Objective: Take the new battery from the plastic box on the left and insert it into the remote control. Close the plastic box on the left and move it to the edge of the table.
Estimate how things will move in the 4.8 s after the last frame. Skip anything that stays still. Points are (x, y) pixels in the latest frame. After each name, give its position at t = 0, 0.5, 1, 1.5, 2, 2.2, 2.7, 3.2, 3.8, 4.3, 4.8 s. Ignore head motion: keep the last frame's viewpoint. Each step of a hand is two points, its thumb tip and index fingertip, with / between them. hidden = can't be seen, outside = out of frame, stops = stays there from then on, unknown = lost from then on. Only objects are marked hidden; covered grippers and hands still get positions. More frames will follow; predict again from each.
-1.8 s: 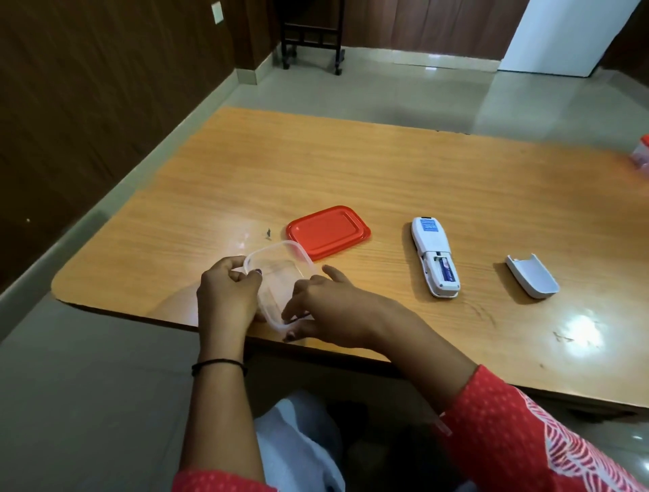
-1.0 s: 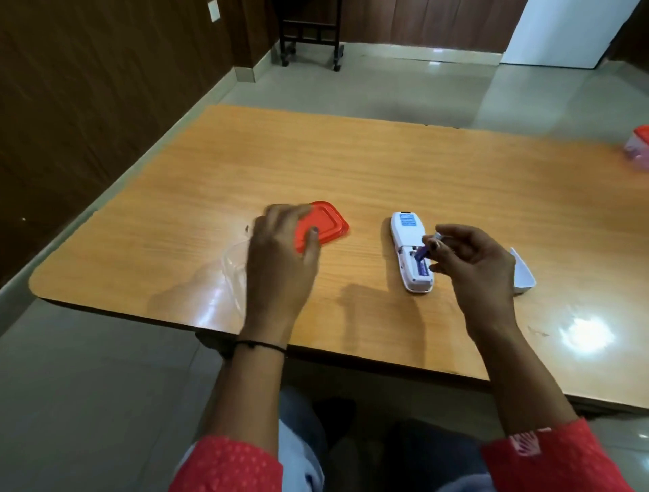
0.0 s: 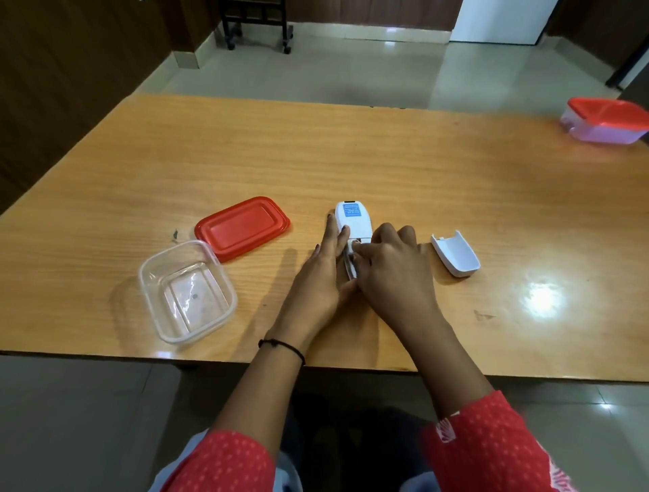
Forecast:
white remote control: (354, 235) (357, 240) (359, 243) (358, 240) (357, 234) (342, 231) (333, 214) (339, 222) (341, 213) (392, 209) (421, 217)
white battery cover: (455, 254) (455, 254) (448, 236) (382, 245) (372, 251) (362, 252) (351, 244) (354, 249) (354, 245) hidden hidden
left hand: (363, 276)/(331, 210) (374, 280)/(336, 208) (360, 257)/(344, 211) (345, 234)/(343, 218) (337, 226)/(353, 226) (338, 227)/(361, 231) (320, 216)/(345, 210) (336, 222)/(351, 210) (336, 216)/(353, 207) (371, 227)/(364, 203) (399, 237)/(396, 225)
right hand: (359, 247)/(355, 244) (374, 250)/(364, 234) (435, 235)/(453, 221) (374, 233)/(377, 234) (357, 258)/(373, 260) (341, 261)/(359, 230) (343, 257)/(348, 219) (357, 258)/(358, 232) (360, 248)/(352, 238) (381, 235)/(400, 218) (405, 238)/(436, 216)

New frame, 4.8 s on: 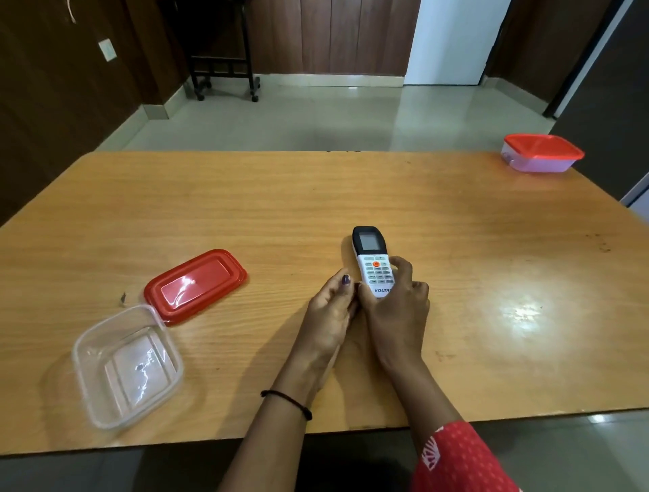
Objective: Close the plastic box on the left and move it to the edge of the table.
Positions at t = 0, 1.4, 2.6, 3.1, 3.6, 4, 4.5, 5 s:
clear plastic box: (128, 365) (127, 396) hidden hidden hidden hidden outside outside
red plastic lid: (195, 285) (119, 350) (172, 360) (173, 347) (245, 350) (186, 352) outside outside
left hand: (353, 284)/(351, 269) (67, 328)/(85, 326) (136, 339)/(132, 314) (144, 313)/(137, 303) (217, 298)/(238, 274) (135, 289)/(169, 322) outside outside
right hand: (361, 282)/(390, 258) (146, 389)/(125, 348) (211, 369)/(189, 348) (231, 358)/(231, 303) (317, 280)/(305, 323) (244, 306)/(242, 324) outside outside

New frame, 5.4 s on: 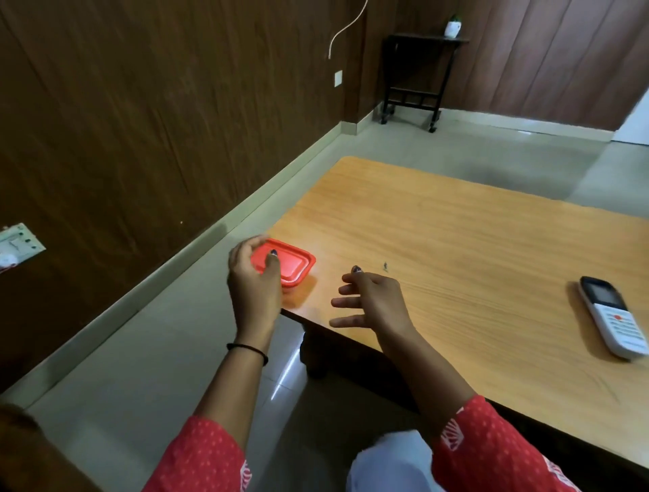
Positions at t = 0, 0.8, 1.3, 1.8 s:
white remote control: (613, 317) (613, 317) (610, 300) (600, 278)
clear plastic box: (288, 281) (321, 303) hidden hidden
red plastic lid: (284, 262) (323, 283) hidden hidden
left hand: (270, 252)/(270, 235) (628, 379)/(616, 347) (560, 308)/(543, 271) (547, 297)/(527, 268)
right hand: (354, 270)/(341, 283) outside (604, 297)/(621, 313) (591, 275)/(621, 286)

